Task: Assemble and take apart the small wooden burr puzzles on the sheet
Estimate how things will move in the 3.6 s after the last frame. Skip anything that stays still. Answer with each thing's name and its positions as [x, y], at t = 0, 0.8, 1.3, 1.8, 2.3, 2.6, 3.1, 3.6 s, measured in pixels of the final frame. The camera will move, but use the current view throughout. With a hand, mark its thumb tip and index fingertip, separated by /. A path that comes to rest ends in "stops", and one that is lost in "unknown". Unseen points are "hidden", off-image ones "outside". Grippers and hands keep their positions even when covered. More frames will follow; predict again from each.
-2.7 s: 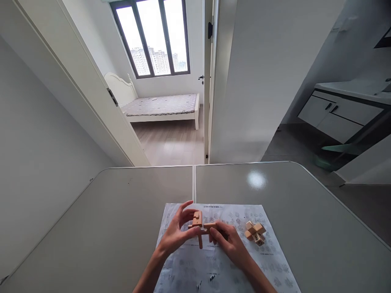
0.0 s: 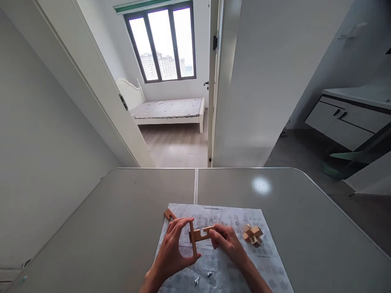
slotted wooden puzzle piece: [170, 216] [170, 216] [170, 216] [187, 219] [199, 227] [200, 228] [174, 214] [169, 215]
slotted wooden puzzle piece: [193, 238] [164, 229] [168, 224] [179, 222] [191, 232] [195, 232] [170, 218] [168, 218]
notched wooden puzzle piece: [203, 234] [204, 223] [205, 221] [204, 221] [204, 222] [204, 224] [175, 211] [174, 212]
left hand: [195, 253]/[192, 221] [172, 236]/[160, 217] [176, 228]/[165, 210] [185, 230]/[179, 206] [200, 244]/[198, 213] [206, 238]/[205, 211] [181, 217]/[174, 203] [180, 217]/[170, 203]
right hand: [211, 229]/[216, 245] [211, 224]/[211, 236] [211, 223]/[210, 230] [211, 224]/[213, 232] [208, 229]/[210, 234] [209, 229]/[209, 234] [209, 227]/[210, 234] [218, 239]/[219, 247]

